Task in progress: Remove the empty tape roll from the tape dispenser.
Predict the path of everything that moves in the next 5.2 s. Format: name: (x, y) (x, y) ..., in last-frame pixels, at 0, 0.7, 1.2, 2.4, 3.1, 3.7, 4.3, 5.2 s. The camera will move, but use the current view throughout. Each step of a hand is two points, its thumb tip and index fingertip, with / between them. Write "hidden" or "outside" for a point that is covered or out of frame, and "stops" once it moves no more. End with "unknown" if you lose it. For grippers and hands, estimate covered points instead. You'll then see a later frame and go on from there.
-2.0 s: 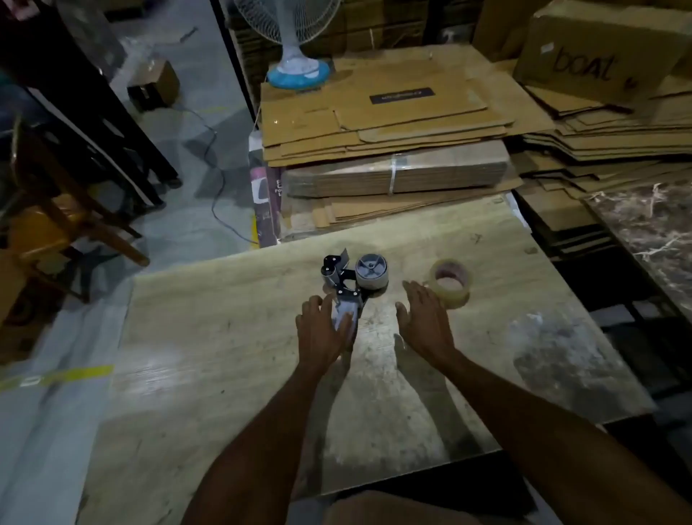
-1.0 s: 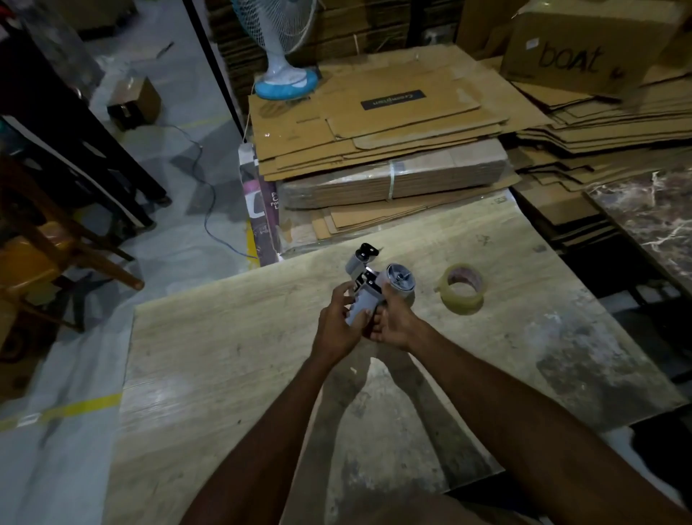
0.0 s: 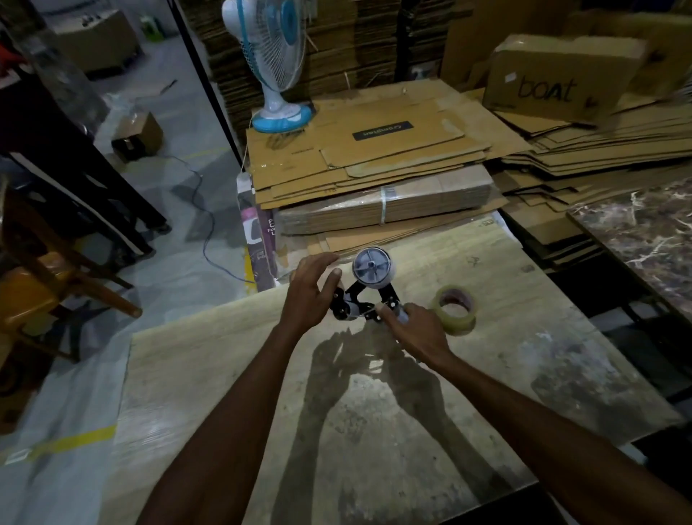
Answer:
grey and black tape dispenser: (370, 298) (374, 298) (364, 313) (372, 289) (361, 313) (367, 344) (367, 338) (370, 336)
empty cardboard tape core: (372, 266) (354, 277) (363, 284) (395, 266) (394, 313) (392, 355) (391, 342) (388, 339)
left hand: (337, 271)/(336, 259) (363, 298)/(342, 260) (351, 278)/(343, 264) (360, 257)/(351, 268) (363, 282)/(362, 289) (367, 328)/(362, 323) (377, 365)/(355, 308) (361, 303)/(352, 313)
right hand: (381, 304)/(400, 327) (386, 327)/(410, 303) (378, 314)/(408, 338) (377, 303)/(368, 318) (391, 332)/(394, 275) (385, 369)/(388, 338) (378, 354)/(379, 328) (375, 353)/(392, 318)

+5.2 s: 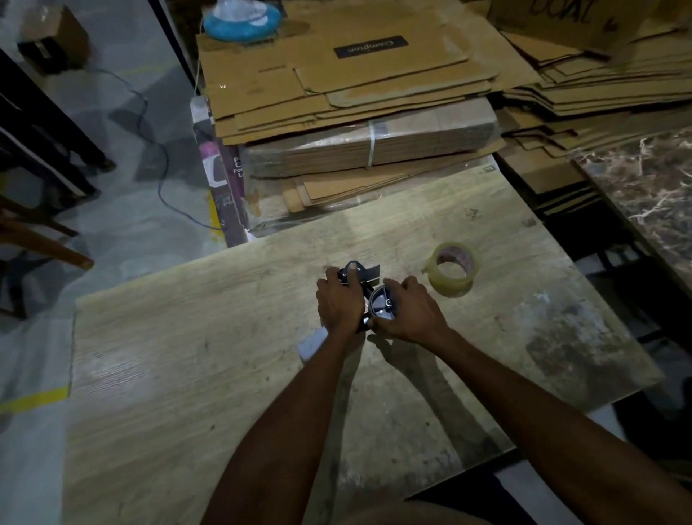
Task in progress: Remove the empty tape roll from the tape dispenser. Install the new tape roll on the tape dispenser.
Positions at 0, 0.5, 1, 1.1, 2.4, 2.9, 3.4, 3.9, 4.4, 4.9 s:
empty cardboard tape core: (383, 306) (381, 305) (379, 306) (382, 307) (412, 276) (513, 278) (505, 292) (514, 295) stops
full yellowish tape roll: (451, 268) (451, 268) (451, 268) (451, 268) (451, 268) (451, 268) (451, 268) (449, 267) (440, 269) (423, 259)
right hand: (369, 322)/(385, 282) (367, 317)/(377, 287) (371, 318)/(378, 294) (374, 320)/(376, 292) (414, 287)/(419, 260) (507, 284)/(535, 262) (498, 304)/(529, 276) (457, 282)/(482, 234) (441, 283)/(463, 239) (443, 254)/(429, 255)

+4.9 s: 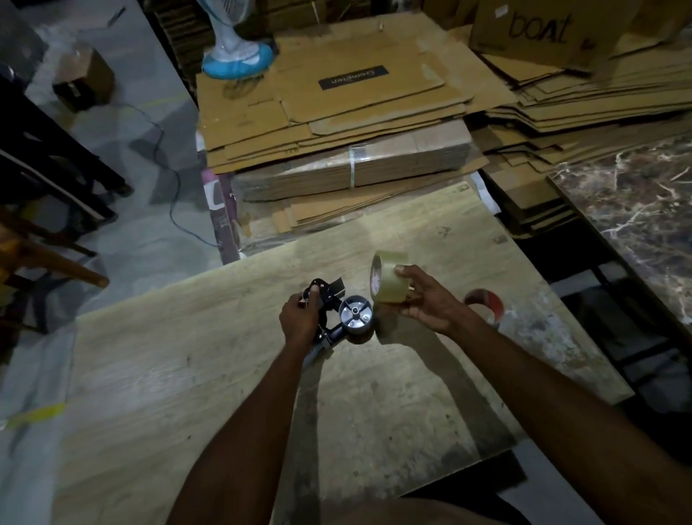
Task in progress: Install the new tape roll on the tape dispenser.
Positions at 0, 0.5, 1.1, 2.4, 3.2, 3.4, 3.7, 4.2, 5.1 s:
full yellowish tape roll: (389, 277) (377, 290) (358, 308) (351, 311) (345, 309) (346, 309) (342, 308) (348, 308) (350, 312)
left hand: (313, 287)/(312, 299) (320, 322)/(306, 311) (308, 299)/(301, 332) (312, 288)/(290, 314) (313, 288)/(291, 317) (312, 286)/(295, 318) stops
right hand: (395, 273)/(389, 273) (367, 305)/(385, 272) (349, 332)/(355, 282) (343, 335)/(348, 291) (334, 330)/(353, 295) (337, 331)/(350, 289) (325, 336)/(346, 295) (330, 332)/(360, 294) (336, 334)/(359, 287)

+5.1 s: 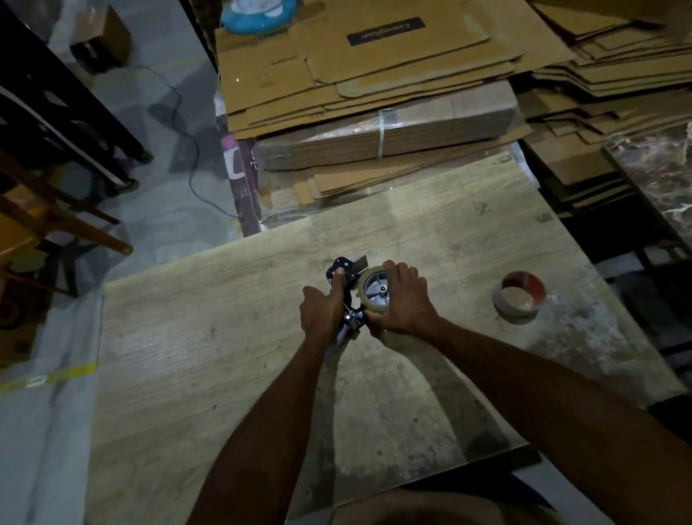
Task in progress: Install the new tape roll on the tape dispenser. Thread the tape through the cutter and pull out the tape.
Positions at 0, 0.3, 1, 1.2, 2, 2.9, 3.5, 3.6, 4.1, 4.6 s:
grey and black tape dispenser: (349, 303) (350, 304) (350, 302) (351, 302) (342, 311) (359, 304) (376, 304) (379, 302) (387, 286) (391, 265)
full yellowish tape roll: (376, 290) (376, 292) (371, 293) (371, 294) (375, 296) (394, 288) (406, 285) (408, 283) (411, 268) (419, 233)
left hand: (341, 267)/(323, 295) (342, 265)/(321, 294) (339, 270)/(323, 296) (340, 270)/(324, 295) (325, 289)/(326, 309) (332, 292)/(326, 285) (333, 282)/(334, 272) (339, 281)/(341, 269) (359, 261)/(359, 249) (355, 258)/(370, 246)
right hand: (363, 313)/(388, 265) (360, 315)/(389, 265) (369, 314)/(369, 268) (363, 315)/(370, 274) (371, 310)/(377, 284) (368, 297)/(354, 329) (392, 297)/(375, 313) (396, 290)/(374, 312) (407, 272)/(361, 296) (400, 259)/(386, 290)

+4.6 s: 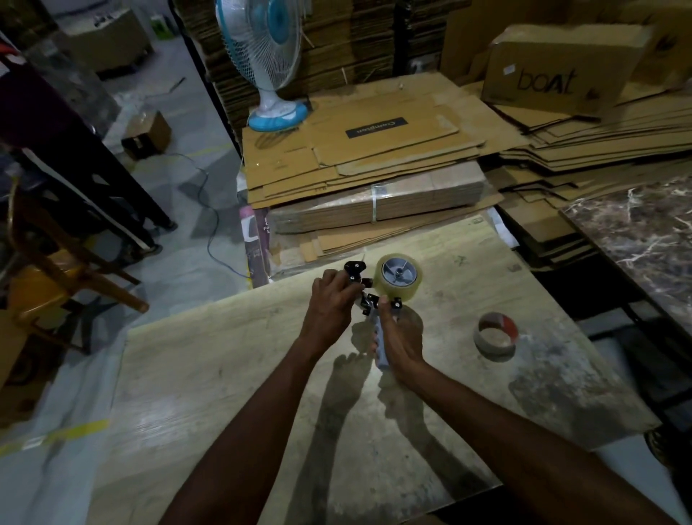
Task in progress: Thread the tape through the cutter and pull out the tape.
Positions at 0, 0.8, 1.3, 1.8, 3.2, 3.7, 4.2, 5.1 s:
grey and black tape dispenser: (376, 303) (390, 284) (379, 294) (379, 291) (372, 302) (379, 299) stops
full yellowish tape roll: (398, 276) (417, 264) (400, 268) (409, 270) (400, 297) (399, 297) (404, 308) (402, 313)
left hand: (347, 298)/(359, 288) (356, 279)/(357, 286) (360, 260)/(356, 274) (378, 285)/(377, 306) (378, 299)/(364, 311) (385, 302)/(374, 308) (387, 310)/(374, 310) (392, 319)/(378, 310)
right hand: (382, 296)/(373, 324) (399, 286)/(382, 303) (393, 303)/(374, 318) (385, 307)/(372, 316) (391, 297)/(394, 286) (398, 289)/(401, 291) (407, 303)/(414, 311) (403, 304)/(409, 305)

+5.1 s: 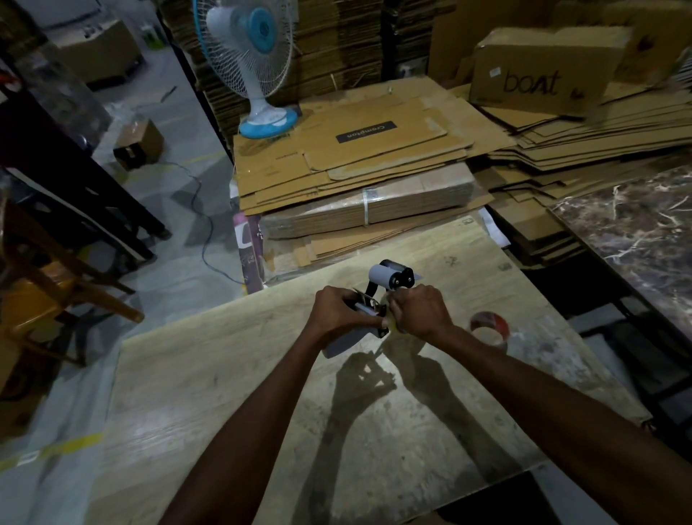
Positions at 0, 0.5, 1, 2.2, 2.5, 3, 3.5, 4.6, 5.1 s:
grey and black tape dispenser: (374, 303) (374, 298) (373, 294) (361, 300) (358, 302) (352, 300) (356, 297) (356, 309) (362, 309)
full yellowish tape roll: (394, 315) (388, 309) (376, 304) (364, 305) (362, 309) (364, 307) (371, 304) (380, 303) (388, 307)
left hand: (383, 321)/(370, 312) (386, 320)/(362, 320) (377, 323)/(358, 312) (359, 330)/(344, 312) (356, 335)/(341, 320) (351, 332)/(334, 317) (357, 329)/(338, 306) (346, 291)/(335, 313) (344, 292)/(342, 314)
right hand: (395, 306)/(401, 306) (395, 295)/(400, 308) (390, 289)/(389, 306) (383, 273)/(385, 287) (379, 282)/(378, 292) (395, 263)/(392, 273) (386, 271)/(385, 278) (381, 273)/(381, 273) (391, 274)/(388, 273)

